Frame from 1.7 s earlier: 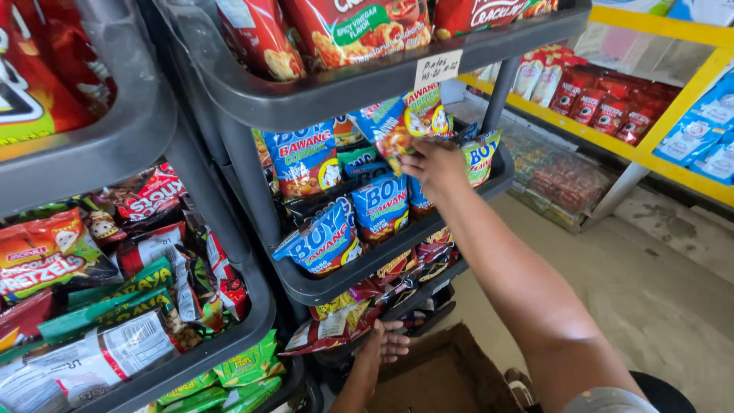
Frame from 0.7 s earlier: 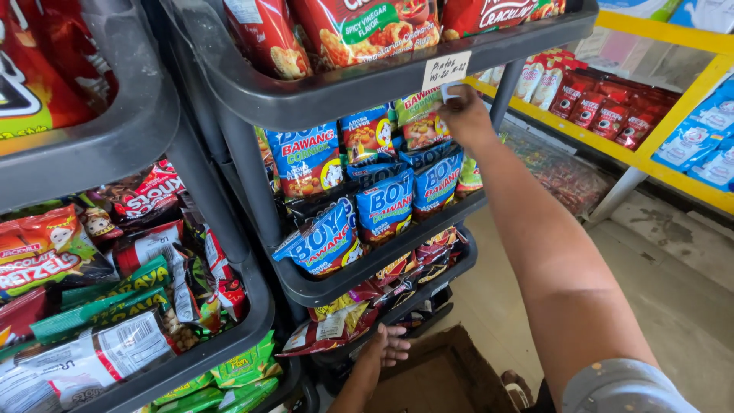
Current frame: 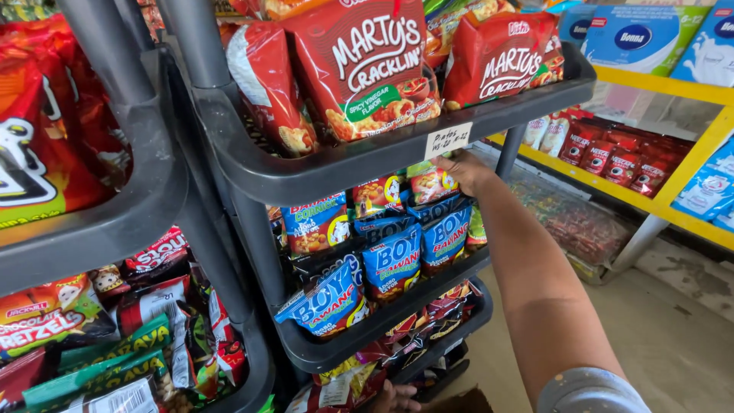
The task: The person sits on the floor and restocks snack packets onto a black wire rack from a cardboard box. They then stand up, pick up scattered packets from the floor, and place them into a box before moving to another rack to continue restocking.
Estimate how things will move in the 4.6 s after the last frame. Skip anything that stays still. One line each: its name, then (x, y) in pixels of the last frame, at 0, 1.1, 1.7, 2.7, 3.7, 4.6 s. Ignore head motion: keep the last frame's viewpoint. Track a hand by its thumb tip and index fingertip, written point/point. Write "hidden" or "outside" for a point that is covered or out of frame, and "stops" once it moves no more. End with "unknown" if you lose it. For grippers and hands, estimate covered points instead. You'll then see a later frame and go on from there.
green Boy Bawang packet: hidden hidden outside outside (461, 387) outside
left hand: (387, 378)/(411, 390) (393, 394)/(416, 404) (397, 401)/(403, 403) outside (391, 407)/outside outside/(432, 412)
right hand: (434, 157)/(436, 149) (396, 217)/(396, 213) outside outside (482, 411)/(482, 402) outside

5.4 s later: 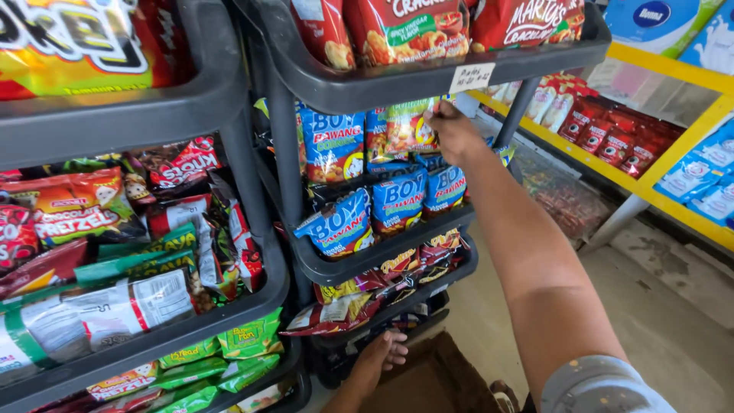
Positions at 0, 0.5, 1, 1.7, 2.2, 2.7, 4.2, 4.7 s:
green Boy Bawang packet: (409, 126) (396, 136) (391, 140) stops
maroon and yellow Nova packet: hidden hidden (338, 286) (350, 281) (367, 272) (364, 304) (360, 350) (359, 343)
dark red snack packet: (330, 315) (330, 315) (330, 315) (329, 314) (335, 298) (319, 304) (337, 306) (344, 301)
left hand: (384, 331)/(403, 337) (375, 340)/(393, 352) (336, 348)/(325, 359) (315, 321)/(309, 315) (357, 331)/(342, 296) (340, 327)/(340, 308) (322, 311)/(311, 306) (329, 295)/(319, 300)
right hand: (424, 114)/(431, 117) (414, 137)/(418, 131) (400, 252)/(398, 245) (373, 259)/(378, 249) (373, 250)/(375, 246) (408, 280)/(400, 275) (369, 315)/(367, 312) (373, 308)/(370, 306)

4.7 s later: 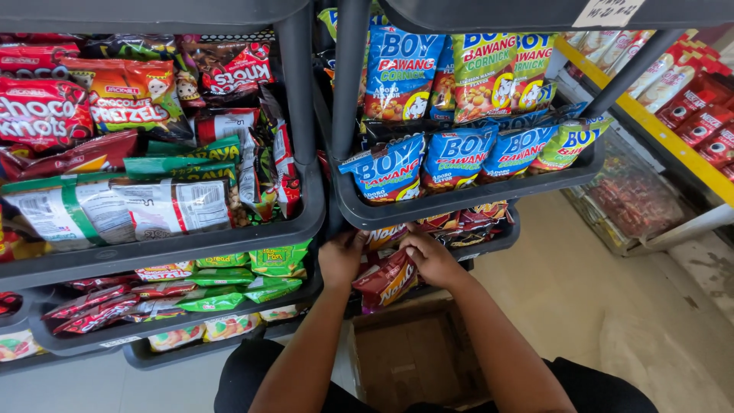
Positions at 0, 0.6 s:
maroon and yellow Nova packet: (387, 281) (405, 251)
right hand: (407, 251)/(404, 249) (446, 232)/(440, 228)

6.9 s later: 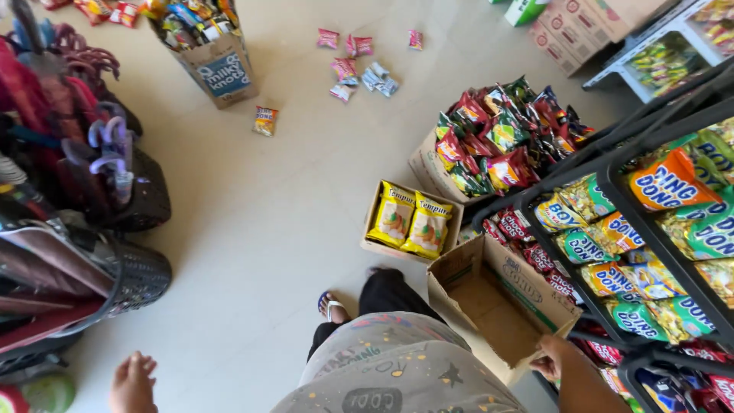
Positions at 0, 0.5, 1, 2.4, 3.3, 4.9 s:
open brown Bonus cardboard box: (499, 304) (475, 279) (430, 158) (438, 68) (444, 71) (446, 72)
right hand: (540, 346)/(537, 353) (513, 320)/(509, 330) (485, 172)/(484, 184) (458, 99)/(452, 108) (475, 91)/(472, 102) (490, 23)/(492, 15)

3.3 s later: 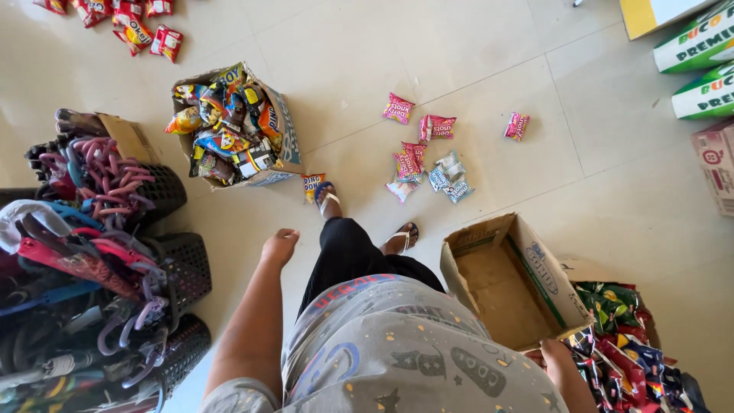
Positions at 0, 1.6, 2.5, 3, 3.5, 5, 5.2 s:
open brown Bonus cardboard box: (513, 285) (532, 201) stops
pink Berry Knots packet: (516, 126) (516, 126) (465, 126) (436, 130) hidden hidden hidden
bunch of pink Berry Knots packets: (430, 125) (430, 125) (430, 125) (419, 126) (456, 129) (514, 185) (514, 185)
left hand: (298, 233)/(292, 232) (412, 166)/(417, 154) (403, 164)/(405, 159) (414, 134)/(411, 113) (457, 125)/(455, 105) (411, 173)/(406, 167) (418, 164)/(415, 159)
right hand: (540, 339)/(530, 347) (623, 151)/(631, 142) (459, 132)/(471, 124) (424, 141)/(439, 122) (462, 136)/(465, 127) (417, 181)/(432, 172) (417, 178)/(429, 168)

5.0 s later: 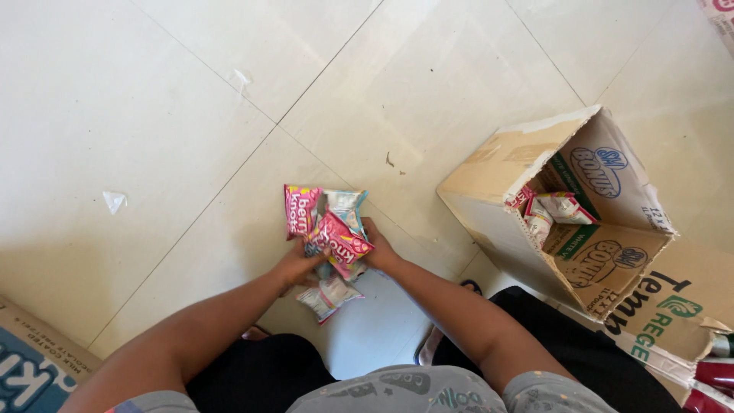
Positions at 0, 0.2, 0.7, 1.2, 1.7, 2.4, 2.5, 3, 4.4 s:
open brown Bonus cardboard box: (559, 212) (559, 212) (559, 212) (559, 212) (559, 212) (559, 212) (559, 212) (559, 212) (406, 275)
bunch of pink and blue Knots packets: (330, 229) (339, 223) (471, 186) (674, 228) stops
pink and white Berry Knots packet: (329, 297) (329, 297) (329, 297) (329, 297) (324, 284) (386, 84) (495, 78) hidden hidden
pink and white Berry Knots packet: hidden hidden hidden (498, 103) (491, 95) (477, 90) (477, 95) (583, 159) hidden
orange Ding Dong packet: (133, 338) (133, 338) (133, 338) (133, 338) (133, 338) (133, 338) (133, 338) (133, 338) (202, 326)
left hand: (328, 248)/(313, 232) (331, 232)/(321, 216) (451, 214)/(428, 162) (528, 203)/(530, 153) (314, 281)/(338, 259) (407, 109)/(377, 61) (499, 119)/(485, 54) (278, 302)/(263, 278) (215, 330)/(189, 343)
right hand: (345, 246)/(360, 213) (343, 249)/(353, 215) (476, 212)/(487, 182) (651, 241)/(690, 210) (482, 114)/(485, 76) (443, 97)/(453, 100) (430, 112)/(439, 111) (528, 204)/(530, 189) (356, 367)/(366, 338)

